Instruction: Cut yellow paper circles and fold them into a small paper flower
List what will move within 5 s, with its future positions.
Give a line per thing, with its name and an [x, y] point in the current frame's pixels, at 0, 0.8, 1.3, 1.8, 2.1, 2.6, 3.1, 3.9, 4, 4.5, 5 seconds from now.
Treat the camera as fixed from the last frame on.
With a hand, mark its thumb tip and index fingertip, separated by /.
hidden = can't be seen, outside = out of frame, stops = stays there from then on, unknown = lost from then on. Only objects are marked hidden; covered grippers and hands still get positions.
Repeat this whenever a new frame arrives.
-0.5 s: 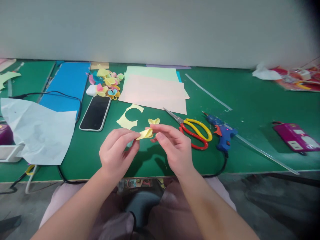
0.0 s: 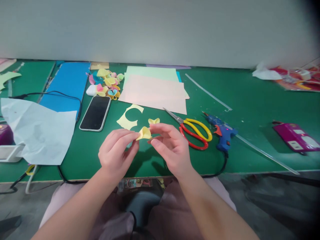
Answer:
folded yellow paper circle: [145, 133] [143, 131] [149, 135] [147, 138] [148, 138] [150, 140] [147, 145] [147, 136] stops
left hand: [135, 139]/[141, 137] [132, 138]/[138, 136] [138, 138]/[141, 137] [140, 136]/[146, 137] [144, 137]/[143, 139] [147, 139]/[145, 142] [147, 141]/[145, 145] [145, 138]/[143, 140] [145, 137]/[143, 140] [141, 139]/[142, 141] [139, 138]/[141, 140]
right hand: [152, 139]/[152, 126] [153, 136]/[154, 124] [152, 134]/[151, 128] [148, 136]/[145, 133] [149, 135]/[149, 123] [147, 140]/[149, 122] [151, 136]/[146, 130] [150, 132]/[153, 133] [147, 135]/[150, 132] [145, 138]/[146, 137] [150, 136]/[148, 135]

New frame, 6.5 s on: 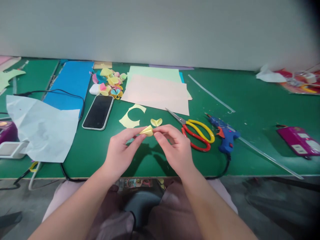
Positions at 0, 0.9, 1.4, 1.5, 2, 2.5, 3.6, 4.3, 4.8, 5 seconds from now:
folded yellow paper circle: [147, 131] [152, 135] [149, 131] [150, 131] [151, 135] [152, 133] [152, 136] [152, 137] stops
left hand: [145, 134]/[148, 128] [146, 138]/[147, 135] [144, 136]/[147, 135] [143, 137]/[148, 136] [144, 136]/[148, 135] [144, 137]/[149, 133] [146, 140]/[148, 131] [144, 138]/[150, 136] [146, 139]/[151, 139] [146, 140]/[150, 140]
right hand: [154, 133]/[152, 134] [155, 133]/[155, 131] [150, 138]/[149, 134] [151, 137]/[148, 134] [151, 137]/[150, 136] [149, 137]/[150, 131] [157, 134]/[155, 138] [152, 140]/[152, 130] stops

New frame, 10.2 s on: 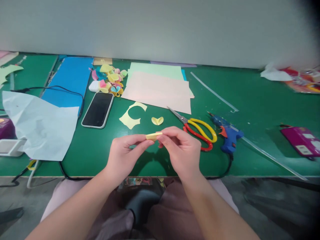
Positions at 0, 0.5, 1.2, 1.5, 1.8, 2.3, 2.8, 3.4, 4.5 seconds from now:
left hand: [151, 140]/[153, 140] [150, 140]/[151, 140] [143, 135]/[147, 135] [146, 136]/[146, 134] [146, 138]/[146, 135] [146, 138]/[149, 136] [145, 138]/[149, 136] [145, 138]/[148, 136] [147, 134]/[145, 135]
right hand: [157, 134]/[158, 136] [156, 135]/[157, 136] [158, 130]/[157, 133] [161, 135]/[159, 139] [160, 135]/[159, 139] [157, 135]/[153, 138] [157, 135]/[155, 140] [155, 137]/[158, 128] [152, 137]/[151, 130]

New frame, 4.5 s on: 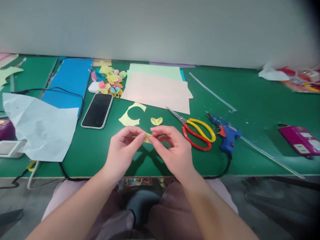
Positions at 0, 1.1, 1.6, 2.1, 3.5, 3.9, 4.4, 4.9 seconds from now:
folded yellow paper circle: [147, 138] [158, 134] [151, 134] [149, 139] [151, 146] [151, 138] [149, 133] [149, 133]
left hand: [146, 134]/[144, 135] [148, 136]/[148, 138] [147, 136]/[147, 136] [144, 139]/[148, 142] [142, 139]/[153, 136] [144, 137]/[147, 136] [145, 136]/[144, 135] [147, 136]/[145, 124]
right hand: [151, 137]/[150, 130] [160, 130]/[161, 130] [153, 134]/[152, 136] [156, 138]/[151, 142] [151, 136]/[153, 134] [154, 129]/[154, 133] [152, 135]/[153, 133] [155, 133]/[156, 132]

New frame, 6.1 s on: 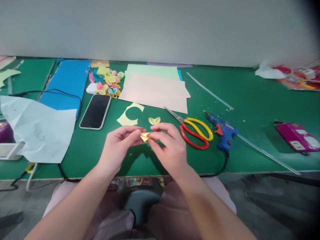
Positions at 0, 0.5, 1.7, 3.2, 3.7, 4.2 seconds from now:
folded yellow paper circle: [145, 137] [144, 137] [142, 134] [144, 127] [143, 126] [148, 128]
left hand: [142, 130]/[141, 130] [144, 132]/[141, 131] [144, 134]/[141, 127] [142, 130]/[138, 123] [137, 129]/[134, 121] [140, 139]/[147, 126]
right hand: [151, 134]/[147, 138] [149, 136]/[144, 139] [147, 134]/[149, 128] [146, 129]/[147, 130] [151, 128]/[148, 130] [152, 129]/[148, 132]

